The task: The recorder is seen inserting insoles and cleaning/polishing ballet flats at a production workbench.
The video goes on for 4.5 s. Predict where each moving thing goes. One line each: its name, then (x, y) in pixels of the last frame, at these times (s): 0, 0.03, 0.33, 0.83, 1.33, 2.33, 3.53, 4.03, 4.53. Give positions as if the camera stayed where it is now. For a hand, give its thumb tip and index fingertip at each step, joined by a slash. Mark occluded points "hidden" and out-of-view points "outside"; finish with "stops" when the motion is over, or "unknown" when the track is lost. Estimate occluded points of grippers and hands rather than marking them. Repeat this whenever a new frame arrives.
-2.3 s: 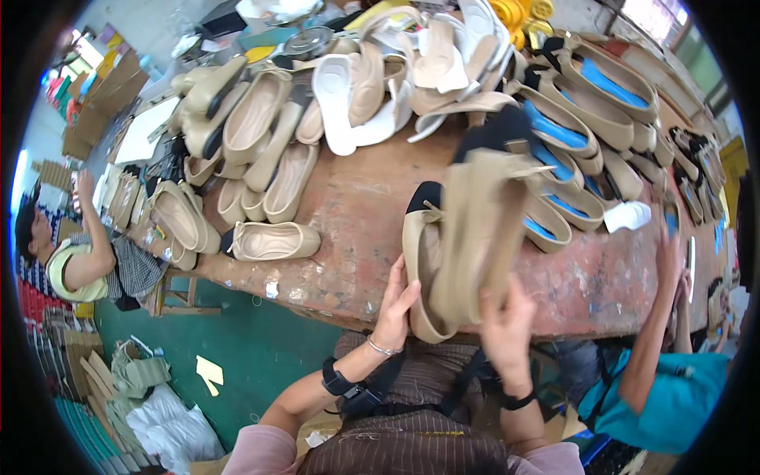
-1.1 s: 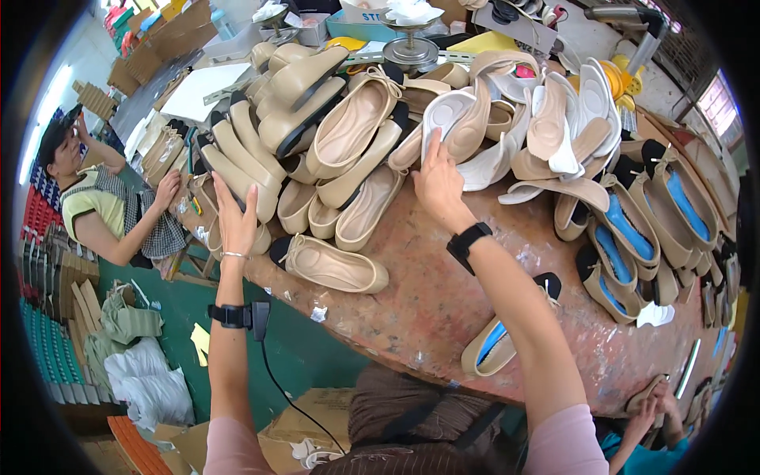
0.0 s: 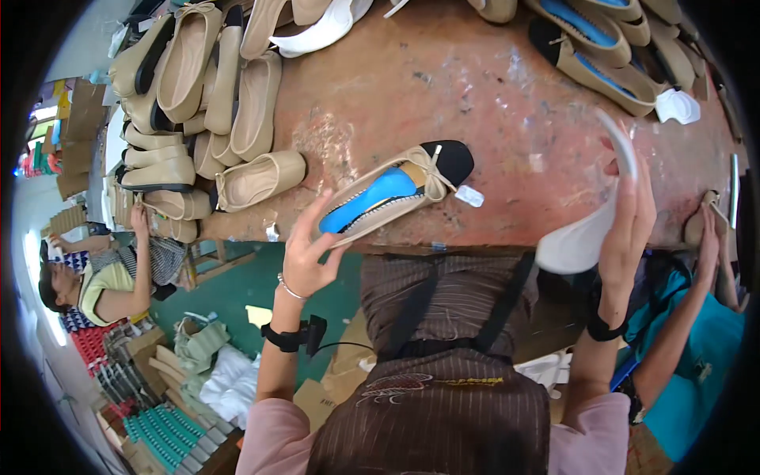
beige ballet flat with black toe: (389, 196) (383, 197) (357, 205) (366, 203) (375, 201) (422, 175) (426, 167) (419, 172) (420, 185)
beige insole with white underside: (600, 214) (591, 200) (413, 179) (381, 195) (373, 194) (389, 216) (390, 176) (409, 185) (415, 198)
left hand: (348, 243)/(345, 237) (337, 243)/(334, 238) (364, 247)/(280, 208) unknown
right hand: (621, 171)/(605, 142) (606, 160)/(595, 128) (381, 225)/(365, 208) (357, 246)/(344, 235) (353, 254)/(329, 241) (436, 224)/(424, 210) (416, 196)/(421, 154) (422, 153)/(426, 139) (607, 192)/(608, 177)

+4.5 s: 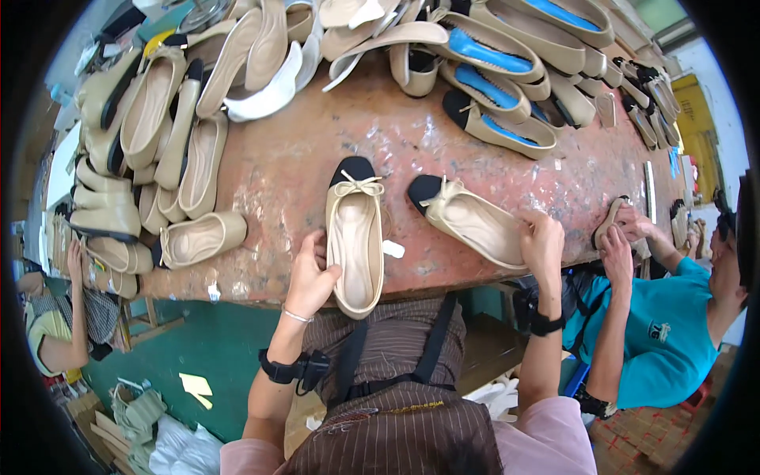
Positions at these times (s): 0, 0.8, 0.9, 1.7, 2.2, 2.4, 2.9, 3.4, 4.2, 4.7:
beige ballet flat with black toe: (355, 237) (98, 225) (53, 209) (69, 182) (77, 167) stops
beige ballet flat with black toe: (471, 222) (64, 186) hidden (83, 161) (68, 125) (68, 125) hidden hidden hidden hidden
beige ballet flat with black toe: (501, 126) (495, 136) (458, 162) (364, 206) (364, 206) (364, 206) (364, 206) (364, 206) (305, 267) (319, 267)
beige insole with white underside: (401, 34) (401, 34) (401, 34) (411, 53) (426, 83) (409, 93) (465, 146) (587, 252) (396, 231) (328, 259)
beige insole with white underside: hidden (358, 68) (358, 68) (352, 95) (385, 60) (393, 80) (414, 140) (454, 169) stops
left hand: (336, 262)/(325, 232) (85, 253)/(78, 243) (37, 212)/(38, 202) (81, 153)/(79, 151) (307, 86)/(309, 53) (377, 83)/(369, 41) (422, 123)/(421, 68) (456, 142)/(416, 115) (281, 307)/(271, 291) (308, 305)/(224, 277)
right hand: (522, 225)/(523, 213) (503, 171)/(504, 168) (466, 199)/(468, 196) (405, 59)/(404, 57) (404, 100)/(405, 97) (399, 126)/(398, 115) (477, 144)/(470, 121) (616, 233)/(602, 202) (393, 250)/(384, 227) (294, 299)/(279, 286)

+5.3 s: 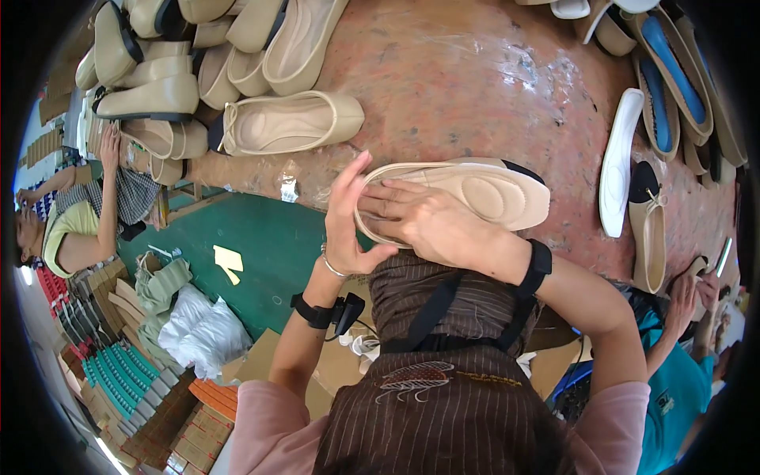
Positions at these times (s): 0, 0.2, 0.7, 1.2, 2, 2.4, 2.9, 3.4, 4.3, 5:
beige ballet flat with black toe: (445, 202) (448, 200) (491, 183) (500, 158) (503, 167) (495, 162) (486, 161) (486, 173) (102, 70) (111, 51)
beige ballet flat with black toe: (647, 227) (647, 227) (647, 227) (647, 227) (647, 227) (647, 227) (647, 227) (645, 199) hidden hidden
beige ballet flat with black toe: (674, 74) (674, 74) (674, 74) (674, 74) (674, 74) (674, 74) (674, 74) (674, 74) (674, 74) (664, 60)
beige insole with white underside: (460, 197) (460, 202) (505, 172) (512, 204) (509, 177) (495, 175) (492, 177) (489, 189) hidden hidden
beige insole with white underside: (619, 162) (619, 162) (619, 162) (619, 162) (619, 162) (619, 162) (619, 162) (619, 162) (592, 145) (627, 284)
left hand: (399, 241)/(364, 173) (381, 216)/(376, 186) (471, 265)/(463, 225) (470, 271)/(473, 243) (478, 268)/(476, 244) (481, 271)/(485, 232) (487, 260)/(488, 213) (482, 195)/(482, 155) (79, 79)/(76, 74) (706, 136)/(693, 110)
right hand: (395, 238)/(372, 217) (398, 233)/(378, 214) (539, 150)/(543, 123) (505, 221)/(501, 202) (500, 183)/(514, 135) (497, 147)/(497, 129) (562, 191)/(557, 158) (650, 260)/(650, 248) (589, 163)/(601, 144) (650, 291)/(661, 238)

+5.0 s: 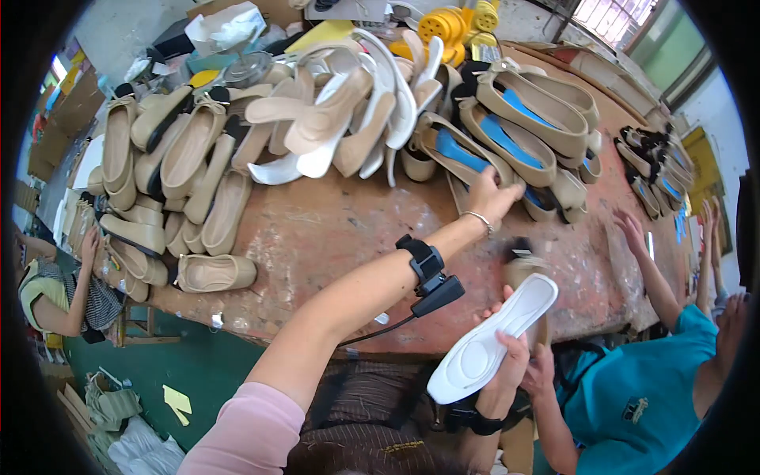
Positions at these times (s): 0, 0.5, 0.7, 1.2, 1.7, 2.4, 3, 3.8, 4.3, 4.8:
beige ballet flat with black toe: (463, 157) (339, 297) (309, 305) (312, 304) (312, 305) (316, 306) (320, 311) (352, 288) (359, 283) (361, 286)
beige insole with white underside: (494, 340) (484, 314) (385, 308) (327, 303) (324, 301) (330, 303) (332, 306) (338, 298) (352, 285) (359, 293)
left hand: (520, 185)/(507, 174) (308, 342)/(299, 334) (284, 343)/(273, 327) (307, 343)/(235, 307) (310, 349)/(234, 311) (308, 351)/(230, 309) (275, 327)/(276, 314) (352, 358)/(345, 335) (347, 358)/(346, 326) (346, 355)/(345, 334)
right hand: (506, 331)/(509, 289) (494, 304)/(480, 284) (366, 325)/(353, 311) (295, 333)/(288, 324) (291, 326)/(285, 319) (295, 337)/(285, 325) (293, 345)/(277, 334) (347, 307)/(338, 292) (352, 297)/(353, 276) (351, 295)/(360, 263)

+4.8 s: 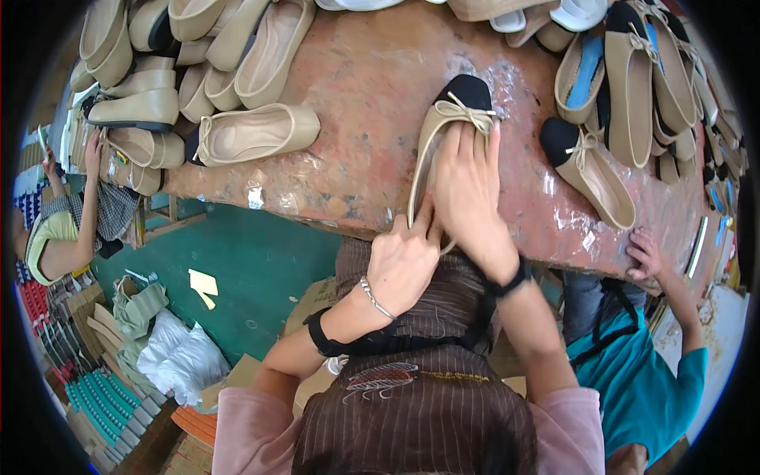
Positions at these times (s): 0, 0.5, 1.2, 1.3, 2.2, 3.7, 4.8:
beige ballet flat with black toe: (451, 160) (434, 155) (417, 164) (417, 157) (60, 148) outside outside
beige ballet flat with black toe: (589, 172) (589, 172) (489, 100) (478, 118) (115, 16) outside outside
beige ballet flat with black toe: (629, 87) (629, 87) (629, 87) (629, 87) (539, 110) (451, 158) (451, 158)
beige insole with white underside: (452, 170) (434, 166) (419, 177) (419, 177) hidden hidden hidden
beige insole with white underside: hidden hidden hidden hidden hidden (521, 18) (591, 109)
left hand: (425, 250)/(427, 222) (434, 249)/(438, 201) (413, 184)/(409, 153) (414, 180)/(414, 149) (76, 124)/(51, 111) (379, 12)/outside (559, 15)/(551, 10)
right hand: (443, 172)/(458, 131) (453, 159)/(444, 127) (480, 220)/(491, 198) (448, 224)/(461, 199) (523, 175)/(536, 163) (552, 15)/(556, 24) (617, 112)/(626, 90)

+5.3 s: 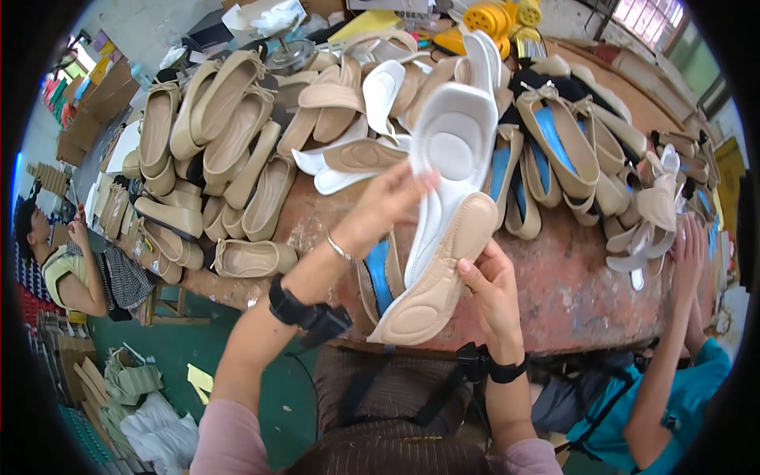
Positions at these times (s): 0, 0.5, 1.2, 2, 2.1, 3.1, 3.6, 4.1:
beige ballet flat with black toe: (381, 275) (381, 275) (372, 267) (345, 317) (344, 315) (368, 313) (370, 314) (403, 306)
beige insole with white underside: (442, 271) (474, 300) (485, 349) (406, 306) (402, 308) (381, 317) (383, 316) (405, 299)
beige insole with white underside: (451, 160) (357, 202) (318, 180) stops
left hand: (432, 174)/(434, 175) (367, 194)/(390, 201) (399, 328)/(386, 316) (341, 341)/(311, 293) (345, 342)/(307, 291) (348, 357)/(311, 297) (325, 322)/(323, 315) (392, 323)/(373, 298)
right hand: (460, 255)/(459, 233) (498, 306)/(509, 283) (524, 297)/(476, 285) (379, 321)/(366, 308) (371, 324)/(358, 312) (341, 344)/(325, 329) (360, 335)/(347, 324) (395, 338)/(432, 291)

